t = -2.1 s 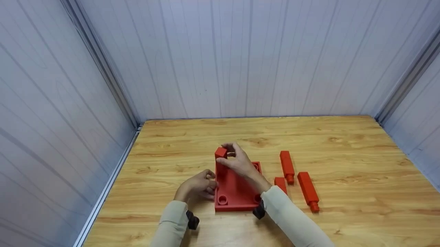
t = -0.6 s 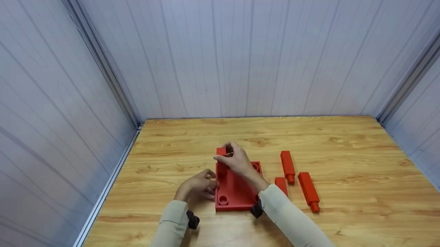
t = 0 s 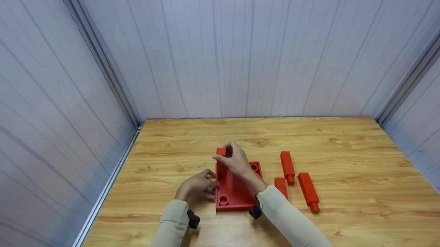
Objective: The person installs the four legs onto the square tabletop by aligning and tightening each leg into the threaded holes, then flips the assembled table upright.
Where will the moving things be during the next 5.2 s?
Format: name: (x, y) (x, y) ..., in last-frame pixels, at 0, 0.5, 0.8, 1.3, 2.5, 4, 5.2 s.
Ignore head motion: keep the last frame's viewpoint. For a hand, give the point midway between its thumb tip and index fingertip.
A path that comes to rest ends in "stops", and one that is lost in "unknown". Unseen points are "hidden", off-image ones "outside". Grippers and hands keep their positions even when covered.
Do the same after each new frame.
right hand: (216, 151) (217, 152) (216, 152) (217, 151) (237, 144) (271, 152) (297, 162)

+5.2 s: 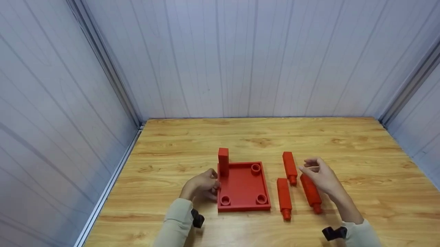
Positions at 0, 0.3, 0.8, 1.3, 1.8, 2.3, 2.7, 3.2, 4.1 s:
red square table leg: (311, 191) (311, 191) (311, 191) (311, 193) (311, 193) (313, 192) (312, 187) (313, 177) (306, 166)
right hand: (300, 162) (304, 165) (308, 171) (306, 180) (306, 185) (308, 185) (310, 178) (311, 167) (305, 157)

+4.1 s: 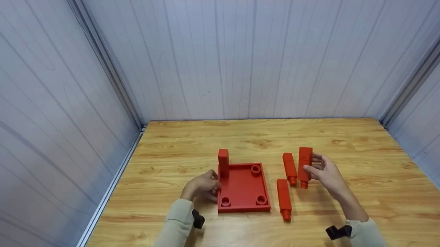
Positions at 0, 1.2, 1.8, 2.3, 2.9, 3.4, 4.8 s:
red square table leg: (305, 167) (287, 158) (276, 157) (270, 157) (263, 157) (258, 158) (257, 160)
right hand: (305, 158) (287, 151) (276, 151) (270, 152) (264, 151) (258, 152) (256, 156)

